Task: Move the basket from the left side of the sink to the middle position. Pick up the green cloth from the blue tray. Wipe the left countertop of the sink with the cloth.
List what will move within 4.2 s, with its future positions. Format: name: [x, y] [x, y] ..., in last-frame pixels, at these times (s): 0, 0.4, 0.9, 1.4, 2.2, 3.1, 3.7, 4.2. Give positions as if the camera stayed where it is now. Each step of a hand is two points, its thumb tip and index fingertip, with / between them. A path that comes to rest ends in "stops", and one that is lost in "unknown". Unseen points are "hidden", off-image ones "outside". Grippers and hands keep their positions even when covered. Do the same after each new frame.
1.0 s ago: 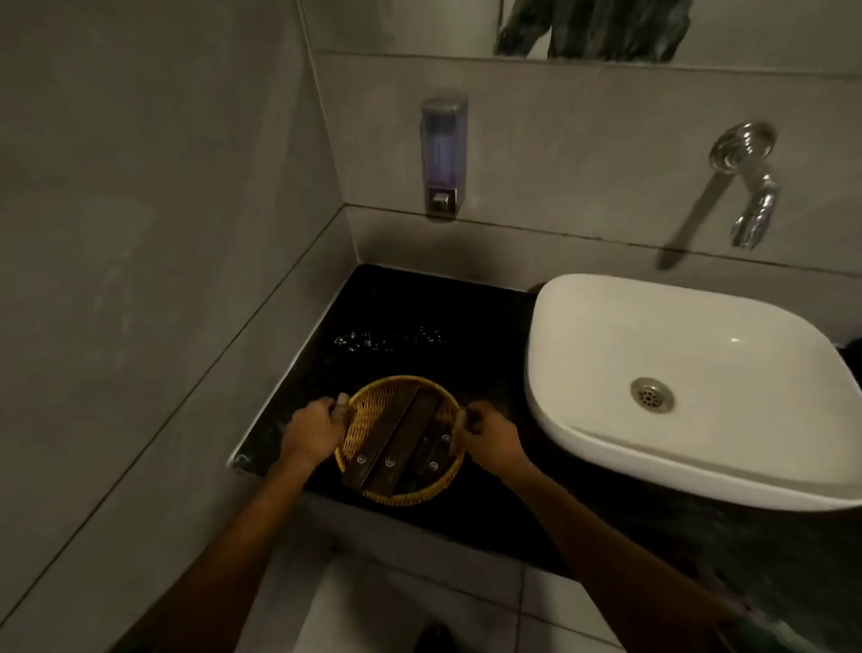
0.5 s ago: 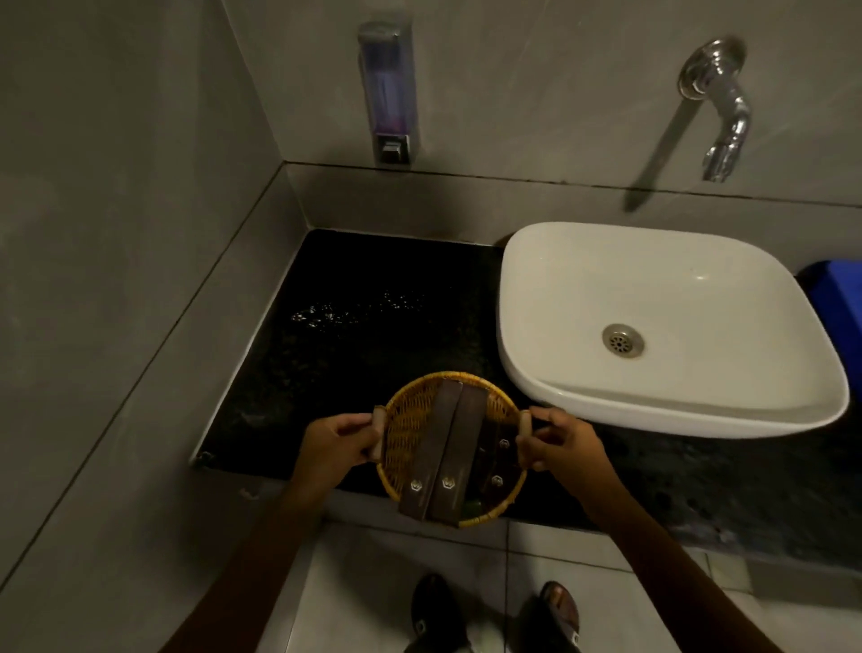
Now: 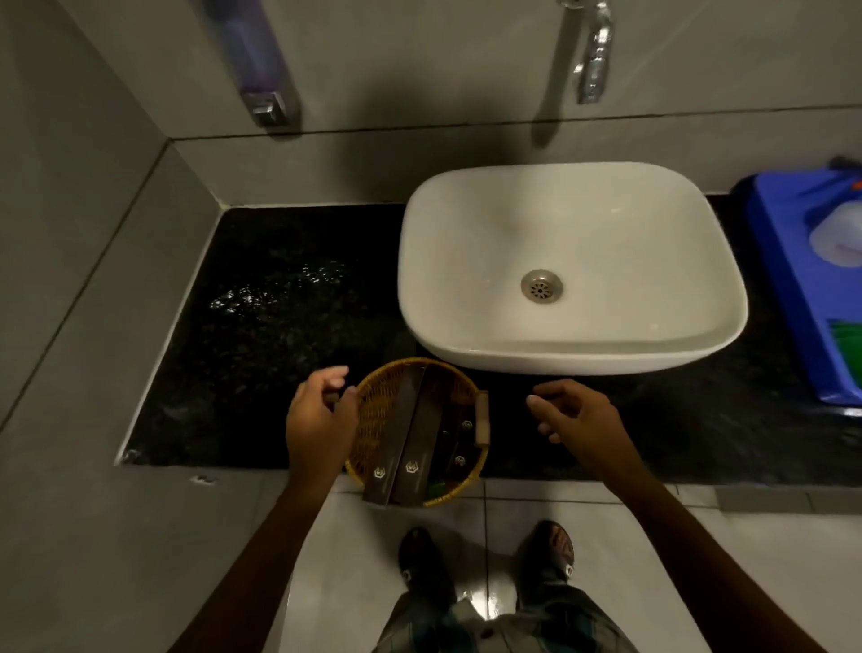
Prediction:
folded green cloth: [850, 350] [850, 350] outside [827, 266] [304, 330] [282, 296] [286, 261] [355, 262]
left hand: [350, 388]/[346, 368] [757, 315]/[777, 304] outside [800, 241]/[751, 237] [274, 336]/[252, 312] [244, 362]/[226, 343] [246, 362]/[223, 343] [239, 363]/[202, 348]
right hand: [530, 403]/[531, 391] outside outside outside/[861, 240] [302, 327]/[306, 284] [261, 320]/[260, 293] [254, 280]/[260, 252] [334, 279]/[338, 252]

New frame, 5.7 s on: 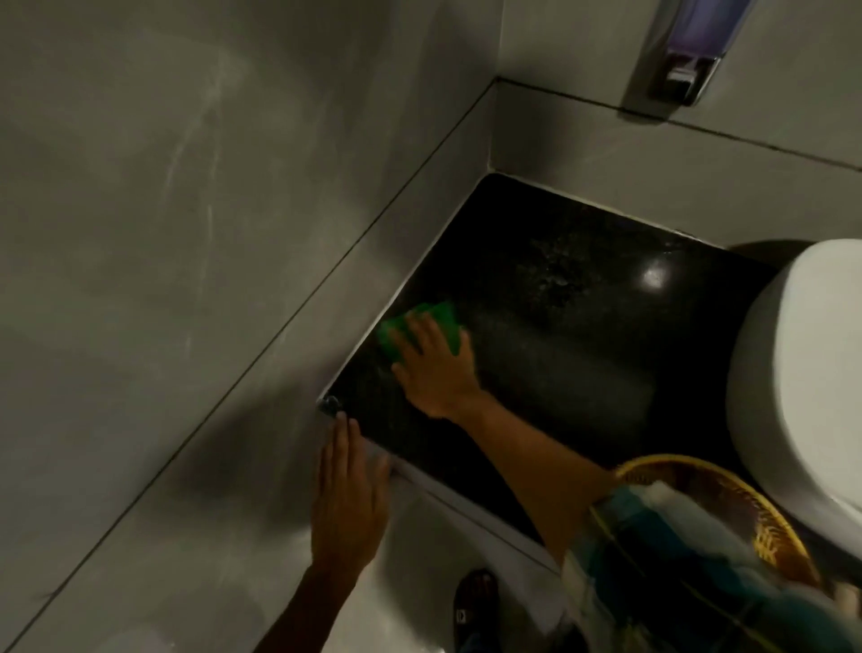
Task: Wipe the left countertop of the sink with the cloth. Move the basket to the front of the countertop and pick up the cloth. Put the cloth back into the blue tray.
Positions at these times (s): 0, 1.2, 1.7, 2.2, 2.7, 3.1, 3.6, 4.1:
round wicker basket with brown boxes: [707, 525] [707, 525] [707, 525] [694, 574] [541, 460] [550, 459] stops
folded green cloth: [419, 335] [512, 427] [584, 332] [584, 333] [584, 333] [584, 333] [623, 297] outside
left hand: [380, 457]/[351, 424] [510, 400]/[489, 389] [557, 354]/[546, 311] [639, 532]/[587, 517] [484, 409]/[459, 433] [580, 312]/[538, 323] [630, 284]/[619, 285] outside
right hand: [398, 371]/[392, 339] [529, 409]/[569, 380] [608, 388]/[599, 347] [826, 621]/[850, 612] [623, 485]/[645, 456] [622, 370]/[619, 361] [678, 298]/[688, 297] outside

